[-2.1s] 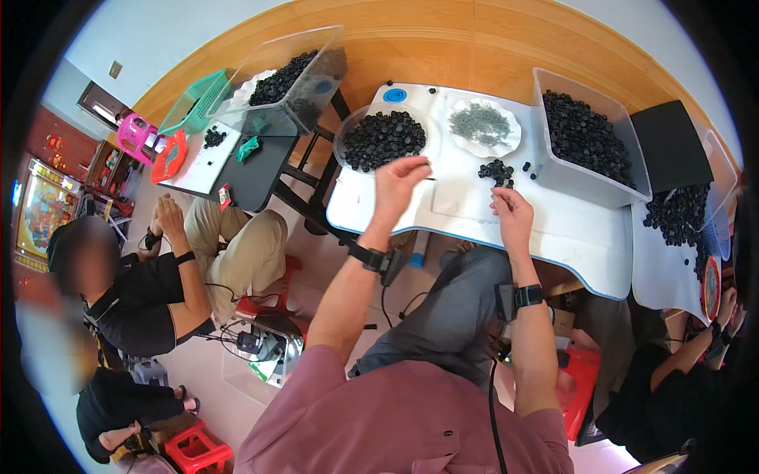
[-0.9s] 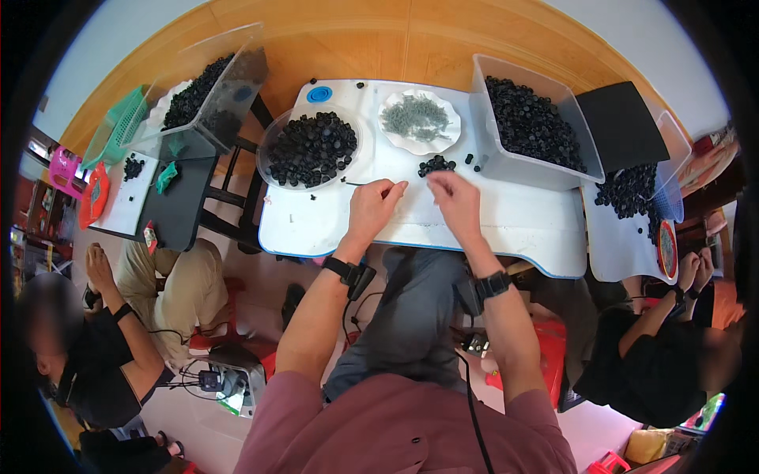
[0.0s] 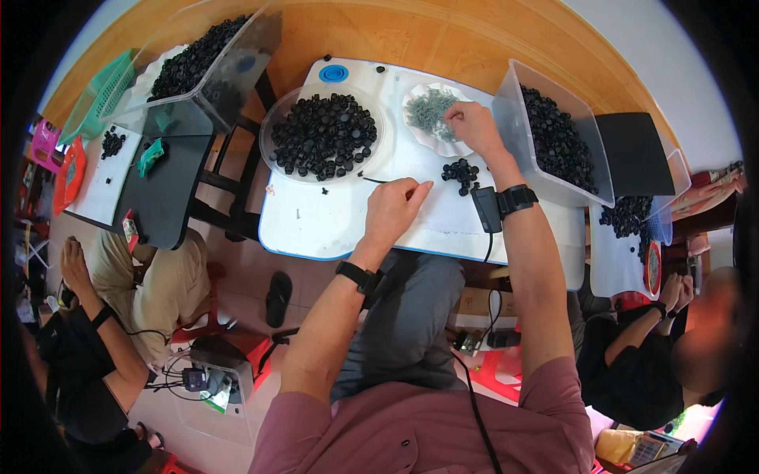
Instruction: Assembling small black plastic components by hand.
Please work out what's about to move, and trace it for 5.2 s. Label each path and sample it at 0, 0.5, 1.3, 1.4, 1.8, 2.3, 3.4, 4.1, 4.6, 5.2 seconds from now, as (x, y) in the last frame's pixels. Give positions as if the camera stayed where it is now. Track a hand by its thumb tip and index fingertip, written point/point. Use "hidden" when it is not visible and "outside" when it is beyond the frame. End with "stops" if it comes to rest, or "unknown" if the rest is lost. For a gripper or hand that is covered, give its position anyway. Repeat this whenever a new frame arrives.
small black plastic cap: hidden hidden hidden hidden (433, 173) hidden (459, 204) stops
pinch of tiny gray metal springs: (446, 118) (453, 116) (476, 198) (473, 197) (476, 198) (476, 197) (471, 201) (472, 203) (464, 196) (459, 201)
left hand: (428, 185)/(414, 196) (427, 187)/(414, 196) (427, 183)/(421, 161) (435, 181)/(432, 158) (434, 180)/(432, 164) (452, 194)/(447, 183) (459, 209)/(457, 198) (459, 209)/(463, 198) (458, 209)/(458, 189) (458, 211)/(459, 191)
right hand: (452, 120)/(445, 118) (459, 125)/(454, 119) (478, 202)/(479, 195) (478, 202)/(478, 195) (479, 199)/(479, 194) (479, 199)/(479, 194) (474, 205)/(474, 196) (474, 206)/(473, 199) (468, 201)/(467, 193) (463, 206)/(462, 198)

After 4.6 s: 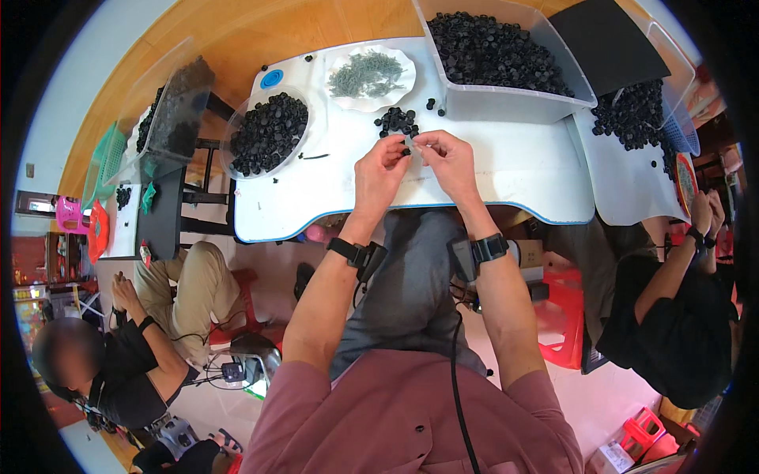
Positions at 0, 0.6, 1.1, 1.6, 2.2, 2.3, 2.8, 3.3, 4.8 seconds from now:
small black plastic cap: (406, 152) (405, 155) (410, 150) (411, 149) (414, 153) (414, 152) (413, 152) hidden (390, 149)
left hand: (409, 158)/(402, 138) (411, 160)/(405, 140) (410, 157)/(405, 140) (411, 157)/(406, 142) (412, 159)/(410, 149) (412, 158)/(410, 148) (410, 157)/(408, 148) (392, 147)/(390, 139) (391, 155)/(388, 139)
right hand: (419, 147)/(416, 140) (415, 154)/(411, 146) (418, 147)/(415, 141) (418, 148)/(417, 145) (420, 150)/(419, 146) (422, 149)/(420, 146) (420, 150)/(418, 148) (423, 141)/(422, 135) (403, 155)/(398, 146)

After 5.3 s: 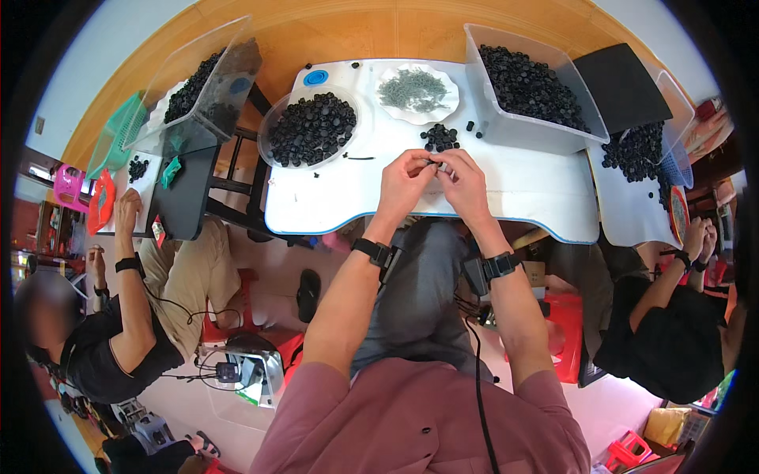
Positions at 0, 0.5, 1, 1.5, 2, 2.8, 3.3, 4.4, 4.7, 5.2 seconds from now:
small black plastic cap: (436, 165) (443, 168) (456, 160) (440, 166) (437, 167) (434, 167) (431, 167) stops
right hand: (439, 171)/(435, 157) (442, 170)/(443, 160) (458, 168)/(460, 158) (444, 172)/(446, 164) (443, 172)/(444, 164) (444, 172)/(439, 164) (440, 170)/(436, 165) stops

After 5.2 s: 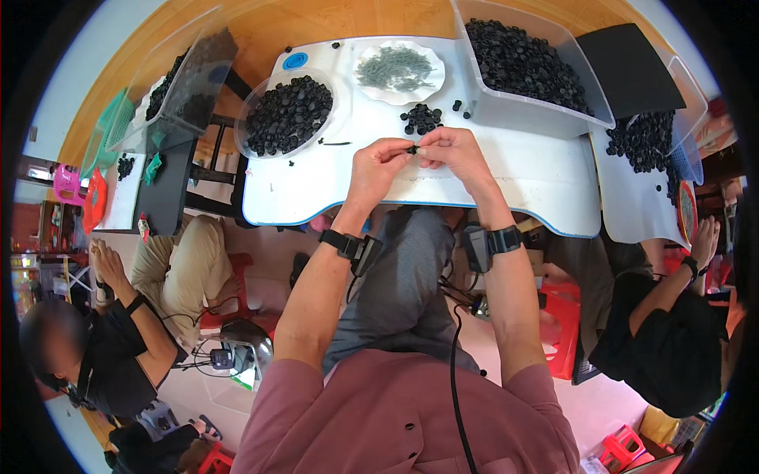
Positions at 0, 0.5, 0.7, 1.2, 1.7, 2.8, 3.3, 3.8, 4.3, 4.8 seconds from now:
small black plastic cap: (413, 149) (408, 144) (409, 144) (410, 142) (409, 143) (401, 140) (278, 139) hidden hidden hidden
small black plastic cap: (410, 149) (407, 144) (408, 144) (409, 142) (408, 144) (401, 140) (278, 139) hidden hidden hidden
left hand: (408, 157)/(411, 144) (406, 153)/(405, 135) (406, 152)/(405, 134) (408, 150)/(409, 136) (412, 150)/(409, 137) (403, 146)/(401, 132) (272, 145)/(279, 130) (265, 116)/(251, 108) (320, 131)/(299, 111) (317, 114)/(293, 95)

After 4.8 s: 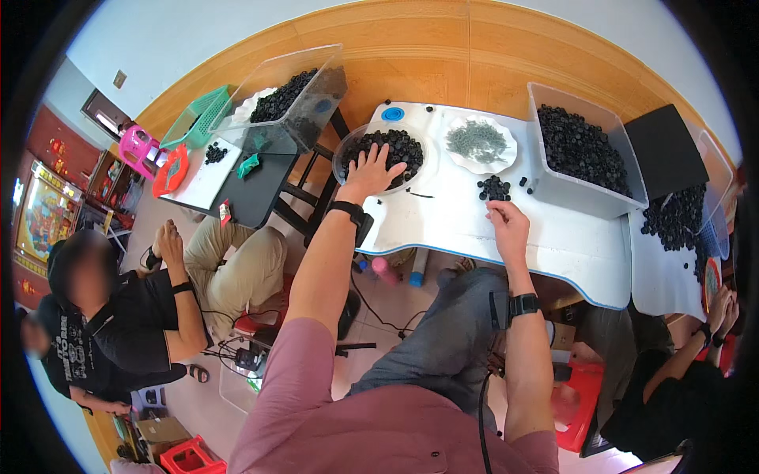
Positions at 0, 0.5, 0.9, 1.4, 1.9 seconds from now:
left hand: (407, 167)/(387, 145) (409, 170)/(392, 146) (423, 174)/(410, 149) (482, 203)/(475, 191) (476, 206)/(473, 188)
right hand: (494, 211)/(489, 205) (495, 212)/(491, 206) (491, 210)/(488, 205) (514, 205)/(513, 200) (522, 209)/(524, 199)

